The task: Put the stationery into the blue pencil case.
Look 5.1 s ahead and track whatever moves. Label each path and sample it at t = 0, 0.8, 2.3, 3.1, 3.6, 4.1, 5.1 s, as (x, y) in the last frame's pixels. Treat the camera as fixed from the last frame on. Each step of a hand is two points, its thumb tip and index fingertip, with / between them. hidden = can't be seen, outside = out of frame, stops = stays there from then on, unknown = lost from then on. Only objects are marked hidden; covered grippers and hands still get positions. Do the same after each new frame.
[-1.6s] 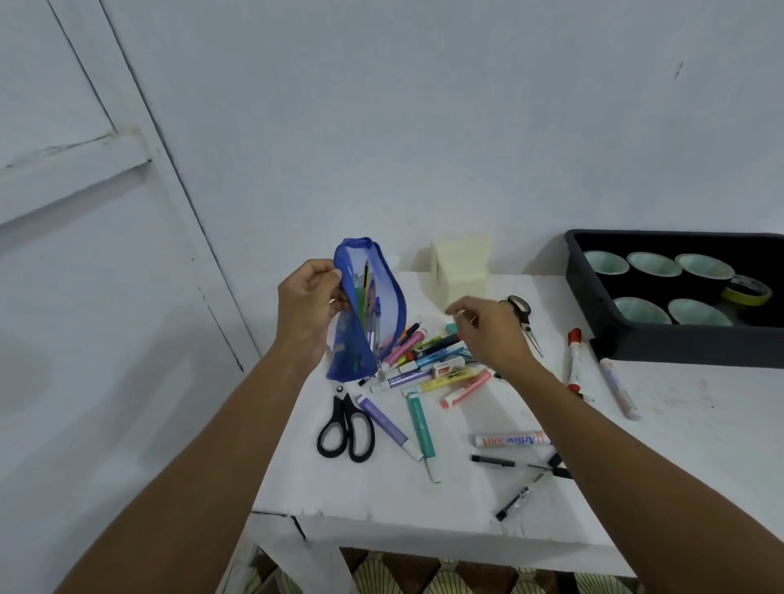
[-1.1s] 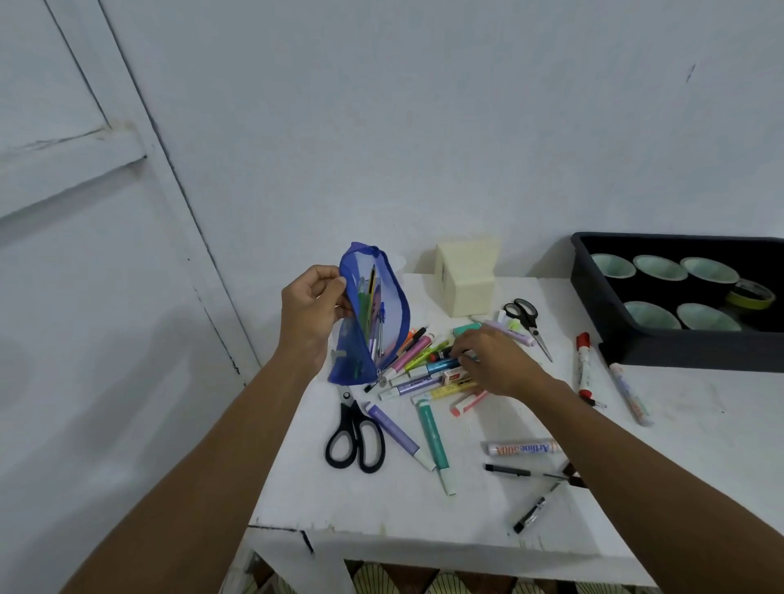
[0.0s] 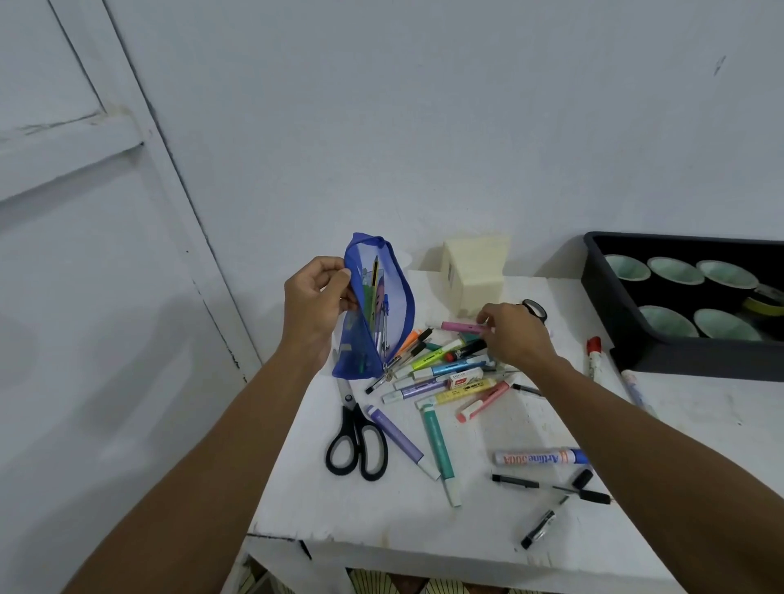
blue mesh pencil case: (374, 306) (380, 308) (444, 313) (408, 307) (430, 316) (441, 319) (472, 342)
teal pen: hidden hidden (450, 311) (405, 301) (426, 311) hidden hidden
left hand: (344, 273)/(353, 271) (352, 275)/(361, 274) (428, 282)/(436, 280) (383, 275)/(392, 271) (404, 285)/(412, 282) (405, 297)/(408, 295) (406, 336)/(418, 328)
right hand: (486, 334)/(478, 321) (453, 343)/(466, 349) (450, 310)/(456, 301) (482, 374)/(465, 367) (472, 360)/(462, 349) (496, 360)/(495, 352) (543, 335)/(544, 324)

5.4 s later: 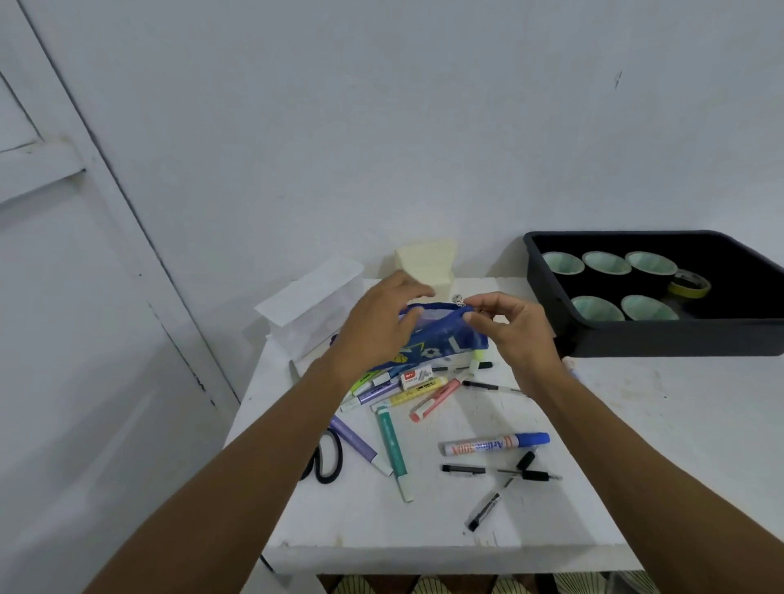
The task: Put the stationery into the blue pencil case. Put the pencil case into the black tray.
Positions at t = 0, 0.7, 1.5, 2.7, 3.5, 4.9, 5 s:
blue mesh pencil case: (431, 336) (424, 327) (416, 348) (640, 262) (659, 324) (703, 325) (703, 325)
left hand: (420, 305)/(434, 289) (369, 312)/(374, 304) (346, 318)/(354, 320) (629, 257)/(623, 248) (688, 320)/(666, 293) (574, 300)/(561, 285) (540, 298)/(522, 284)
right hand: (469, 312)/(466, 303) (484, 294)/(483, 289) (476, 337)/(473, 333) (739, 261)/(750, 237) (727, 300)/(736, 326) (640, 286)/(631, 284) (605, 285)/(595, 282)

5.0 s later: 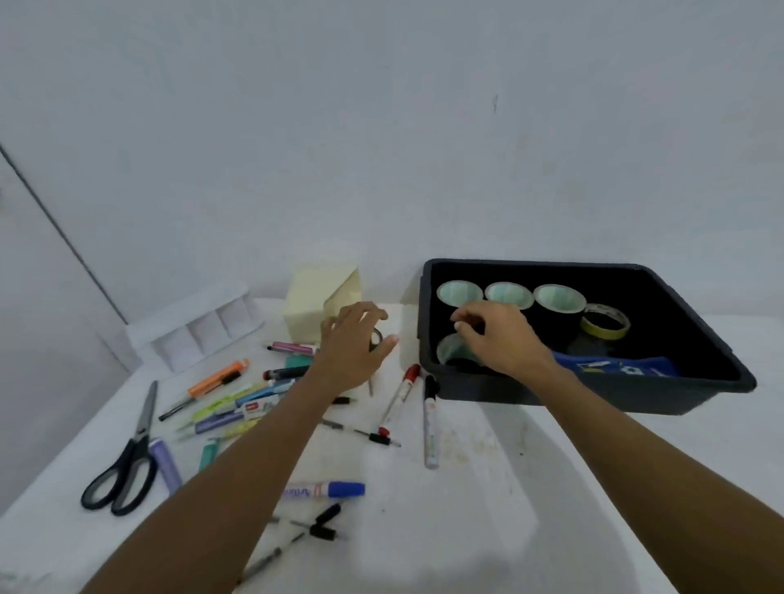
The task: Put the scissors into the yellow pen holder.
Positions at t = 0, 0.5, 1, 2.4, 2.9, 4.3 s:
yellow pen holder: (322, 301) (323, 302) (323, 284) (328, 287) (326, 291) (332, 294)
white pen holder: (196, 327) (196, 327) (196, 327) (237, 259) (241, 264) (239, 270)
left hand: (393, 335)/(384, 318) (274, 324)/(279, 297) (273, 316)/(286, 302) (245, 298)/(221, 263) (255, 297)/(219, 272) (232, 306)/(228, 303)
right hand: (457, 325)/(451, 321) (310, 311)/(323, 308) (295, 312)/(300, 310) (305, 308)/(320, 295) (281, 317)/(338, 277) (359, 332)/(379, 313)

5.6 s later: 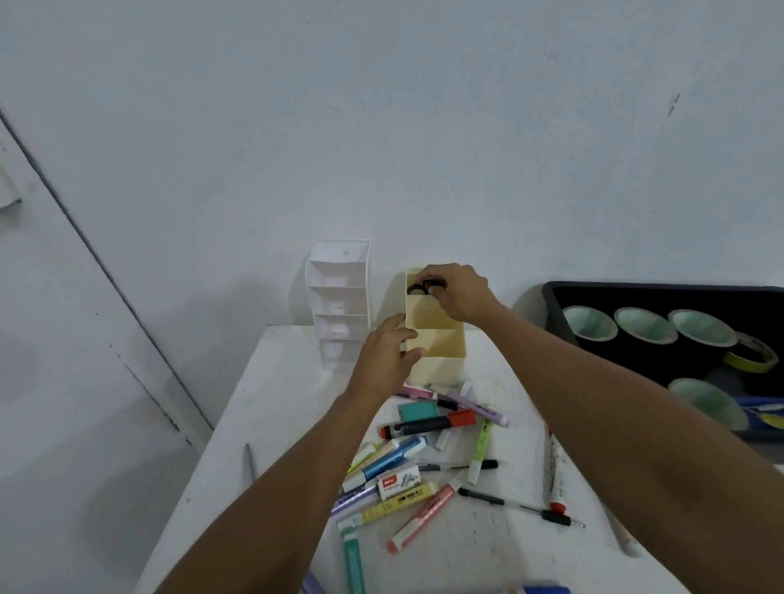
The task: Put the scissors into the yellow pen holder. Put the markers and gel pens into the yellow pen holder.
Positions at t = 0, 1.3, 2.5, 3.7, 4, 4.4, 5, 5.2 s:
yellow pen holder: (436, 329) (404, 355) (431, 325) (438, 337) stops
large black scissors: (250, 463) (272, 532) (436, 234) (420, 272) stops
white marker with blue cap: (539, 589) (539, 589) (539, 589) (539, 589) (539, 589) (539, 589) outside (460, 541)
black gel pen: outside outside outside outside outside outside (475, 588) (470, 517)
black gel pen: outside outside outside outside outside outside outside (453, 530)
left hand: (421, 347)/(414, 330) (213, 456)/(231, 462) (425, 356)/(412, 314) (398, 391)/(403, 380) (410, 423)/(411, 405) (422, 466)/(415, 419) (415, 521)/(413, 474) (403, 514)/(407, 471)
right hand: (434, 286)/(415, 282) (269, 509)/(260, 499) (441, 216)/(428, 197) (474, 421)/(467, 408) (497, 430)/(482, 410) (521, 504)/(520, 449) outside/(465, 564) (472, 549)/(470, 516)

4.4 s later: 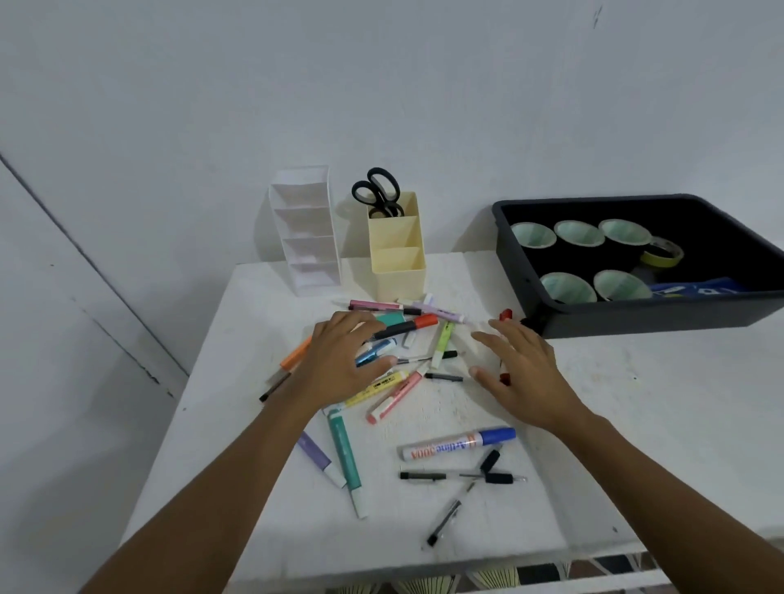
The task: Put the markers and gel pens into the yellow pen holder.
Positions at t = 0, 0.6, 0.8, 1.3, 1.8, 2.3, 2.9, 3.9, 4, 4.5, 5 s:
white marker with blue cap: (458, 443) (433, 450) (427, 405) (426, 391) (413, 340) (403, 310) (392, 265) (404, 219) (410, 228) stops
white marker with black cap: (546, 363) (546, 363) (546, 363) (546, 363) (543, 343) (540, 323) (452, 320) (420, 228) stops
black gel pen: (458, 476) (442, 442) (436, 394) (441, 382) (463, 345) (477, 364) stops
black gel pen: (464, 496) (429, 452) (422, 405) (424, 394) (450, 397) stops
left hand: (392, 354)/(384, 320) (389, 394)/(385, 363) (379, 393)/(380, 362) (393, 388)/(393, 359) (371, 329)/(372, 321) (376, 337)/(364, 330) (383, 289)/(394, 286) (400, 234)/(404, 218) (401, 238)/(408, 224) (405, 241)/(411, 219) (379, 310)/(380, 300)
right hand: (475, 369)/(474, 334) (444, 456)/(432, 422) (438, 411)/(436, 390) (436, 397)/(435, 369) (474, 351)/(471, 343) (531, 359)/(522, 333) (455, 305)/(448, 274) (427, 231)/(423, 214) (429, 235)/(422, 221) (445, 234)/(435, 218) (482, 312)/(481, 287)

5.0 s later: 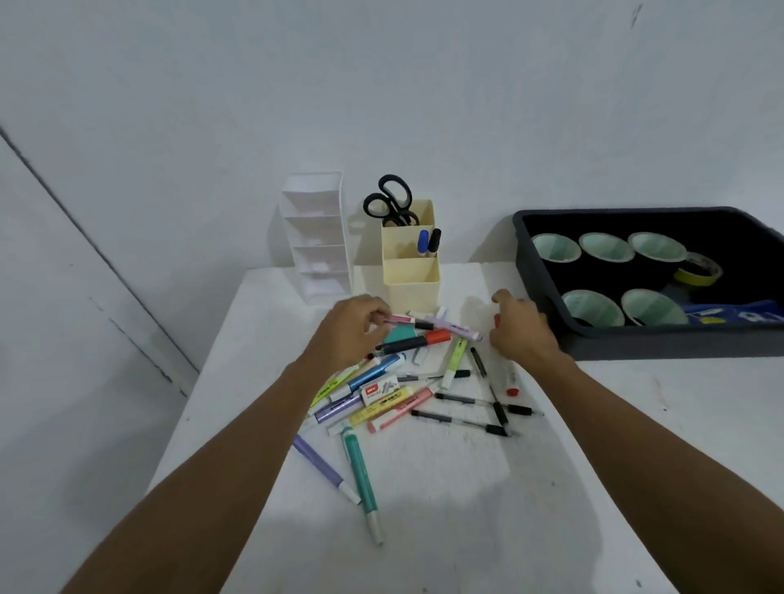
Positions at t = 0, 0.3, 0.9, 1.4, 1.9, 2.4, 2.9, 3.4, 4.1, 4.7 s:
white marker with red cap: (508, 365) (485, 311) (458, 280) (430, 241) (429, 199) (414, 219) (413, 242) stops
black marker with red cap: (413, 343) (423, 341) (398, 308) (376, 256) (376, 222) (394, 218) (399, 243) stops
left hand: (389, 325)/(391, 315) (417, 338)/(418, 334) (396, 315)/(400, 310) (384, 246)/(386, 233) (378, 210)/(380, 198) (402, 219)/(401, 202) (402, 256)/(406, 226) (398, 255)/(408, 229) (388, 329)/(395, 317) (388, 320)/(397, 315)
right hand: (498, 330)/(498, 303) (485, 280)/(474, 252) (452, 261)/(456, 241) (441, 228)/(443, 208) (448, 193)/(443, 167) (418, 217)/(415, 202) (432, 250)/(428, 224) (437, 252)/(426, 232) (472, 337)/(470, 327) (478, 364)/(491, 352)

